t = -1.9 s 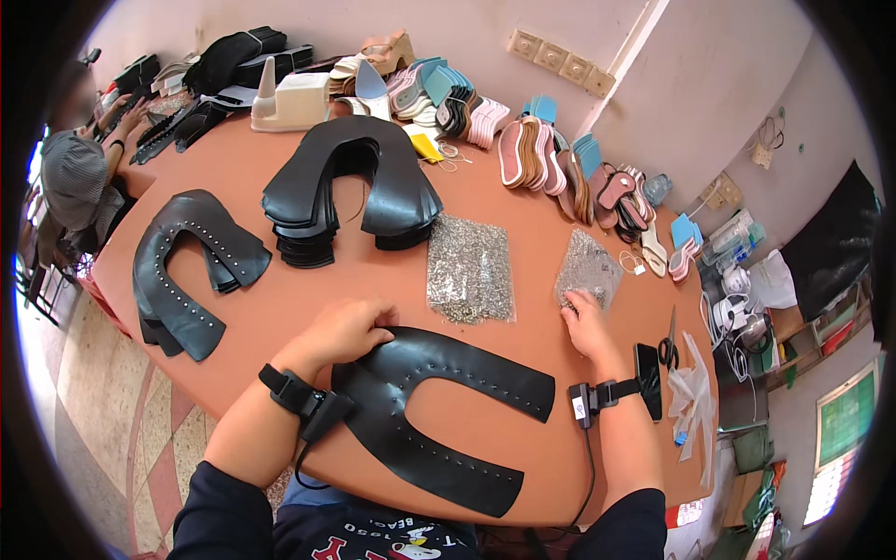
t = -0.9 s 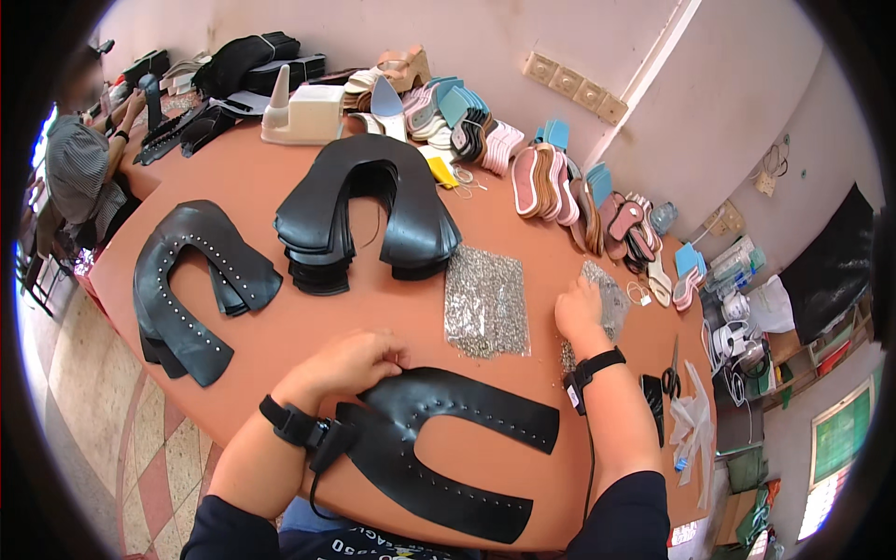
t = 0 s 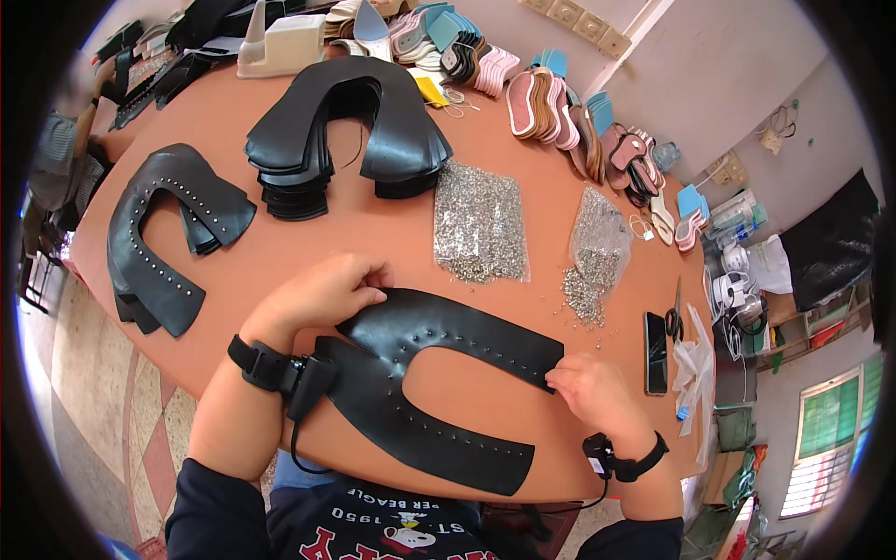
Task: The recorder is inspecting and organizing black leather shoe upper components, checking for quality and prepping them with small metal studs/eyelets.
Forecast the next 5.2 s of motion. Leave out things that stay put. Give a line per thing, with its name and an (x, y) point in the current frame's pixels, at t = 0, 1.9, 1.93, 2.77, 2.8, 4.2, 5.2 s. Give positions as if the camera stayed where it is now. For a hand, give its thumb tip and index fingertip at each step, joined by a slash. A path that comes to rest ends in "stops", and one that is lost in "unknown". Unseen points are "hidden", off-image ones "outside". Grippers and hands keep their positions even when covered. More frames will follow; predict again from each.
right hand: (557, 384)/(555, 381) (549, 370)/(545, 366) (548, 371)/(544, 367) (539, 374)/(543, 369) (539, 373)/(543, 369) (558, 314)/(561, 310) (528, 370)/(534, 363)

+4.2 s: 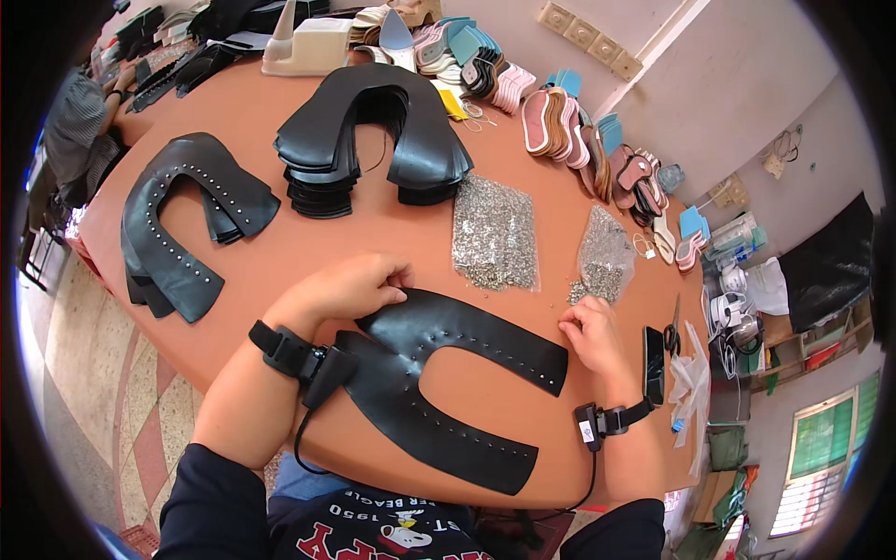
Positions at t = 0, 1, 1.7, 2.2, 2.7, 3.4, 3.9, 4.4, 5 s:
left hand: (400, 300)/(403, 286) (401, 300)/(404, 288) (403, 300)/(407, 288) (405, 306)/(410, 294) (406, 305)/(408, 292) (419, 309)/(420, 296) (416, 306)/(417, 293) stops
right hand: (564, 325)/(567, 321) (534, 376)/(540, 370) (555, 316)/(559, 310) (547, 341)/(548, 337) (531, 369)/(534, 366) (585, 326)/(586, 325) (570, 318)/(572, 316) (534, 367)/(533, 366) (533, 367)/(532, 366)

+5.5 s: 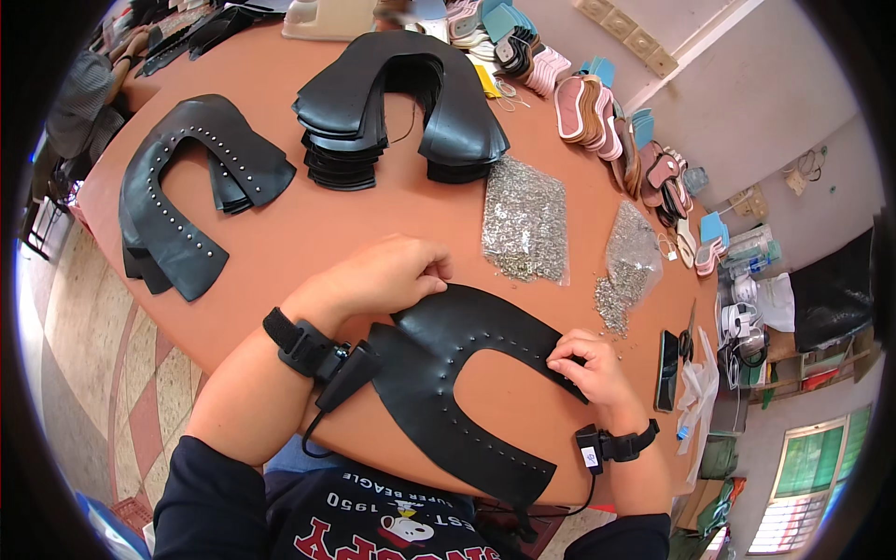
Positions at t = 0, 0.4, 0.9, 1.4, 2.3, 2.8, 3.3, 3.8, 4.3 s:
left hand: (439, 285)/(443, 275) (440, 286)/(442, 276) (439, 285)/(443, 275) (439, 285)/(442, 274) (440, 285)/(443, 276) (437, 287)/(440, 275) (434, 284)/(438, 274) (437, 287)/(440, 277) (460, 310)/(461, 297)
right hand: (553, 364)/(553, 363) (555, 365)/(555, 364) (555, 366)/(554, 364) (556, 362)/(552, 358) (554, 364)/(558, 362) (548, 362)/(555, 360) (549, 355)/(547, 350) (548, 363)/(554, 352) (602, 336)/(604, 334)

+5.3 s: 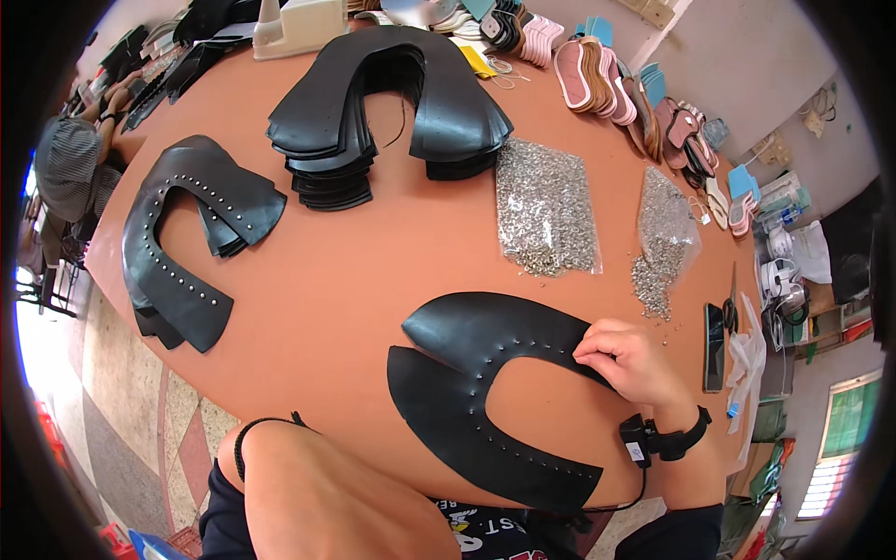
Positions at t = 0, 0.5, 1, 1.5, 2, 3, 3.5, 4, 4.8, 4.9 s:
right hand: (586, 358)/(583, 356) (575, 353)/(582, 346) (644, 305)/(644, 303) (634, 310)/(635, 304) (565, 350)/(563, 346) (599, 326)/(606, 319) (626, 295)/(630, 289) (567, 340)/(562, 337) (558, 336)/(567, 332) (558, 335)/(565, 332)

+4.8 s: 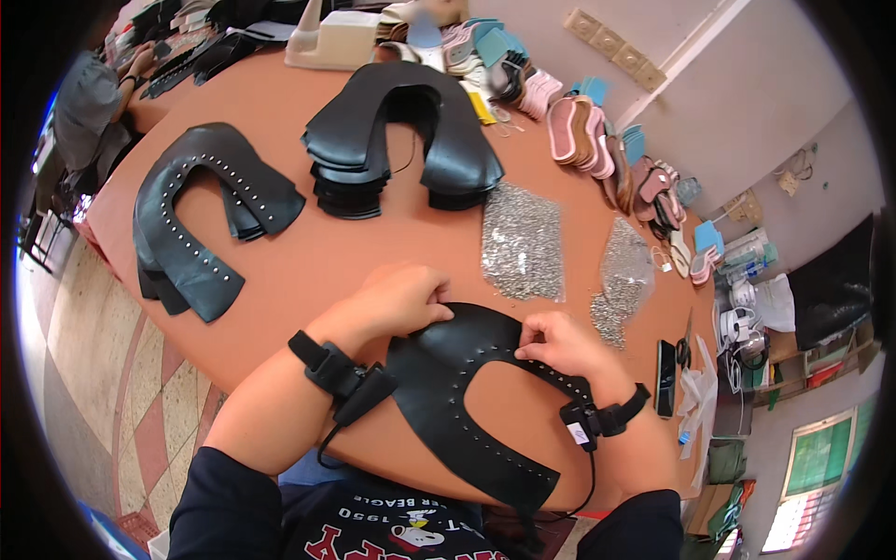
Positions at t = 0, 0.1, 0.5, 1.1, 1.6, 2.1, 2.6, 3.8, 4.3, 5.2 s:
black U-shaped leather shoe upper: (456, 374) (451, 372) (449, 372) (451, 373) (452, 377) (453, 377) (453, 370) (449, 361) stops
right hand: (519, 352)/(527, 349) (519, 352)/(525, 349) (601, 343)/(606, 342) (606, 332)/(609, 333) (516, 350)/(514, 349) (513, 351)/(512, 349) (503, 345)/(516, 342) (366, 446)/(367, 429) (371, 453)/(370, 433) (375, 484)/(371, 461)

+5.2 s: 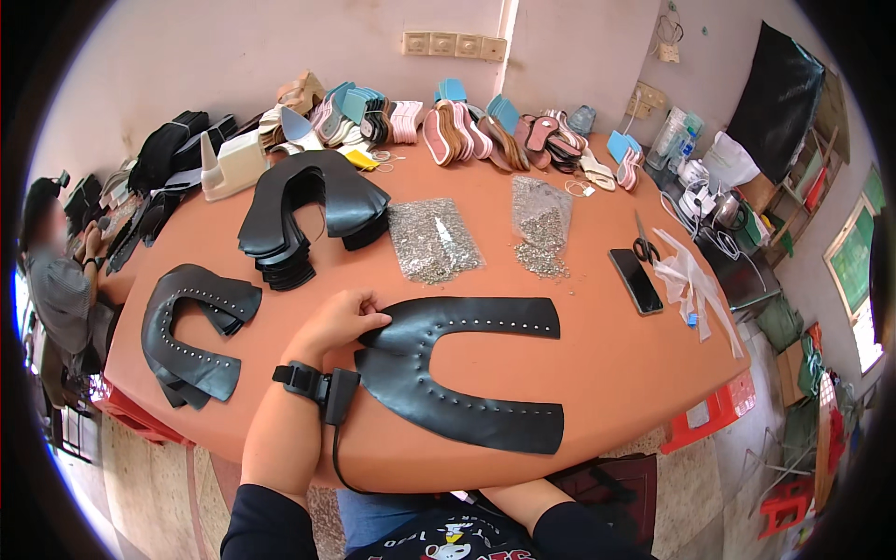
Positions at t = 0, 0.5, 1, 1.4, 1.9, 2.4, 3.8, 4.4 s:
left hand: (387, 321)/(376, 318) (390, 324)/(382, 318) (392, 325)/(384, 319) (387, 328)/(378, 323) (394, 319)/(384, 320) (398, 324)/(389, 314) (400, 355)/(400, 317) (403, 349)/(400, 313)
right hand: (432, 503)/(423, 486) (442, 504)/(428, 487) (545, 413)/(537, 409) (593, 331)/(588, 338) (604, 293)/(606, 293) (580, 292)/(580, 293) (510, 264)/(508, 272) (566, 296)/(569, 294)

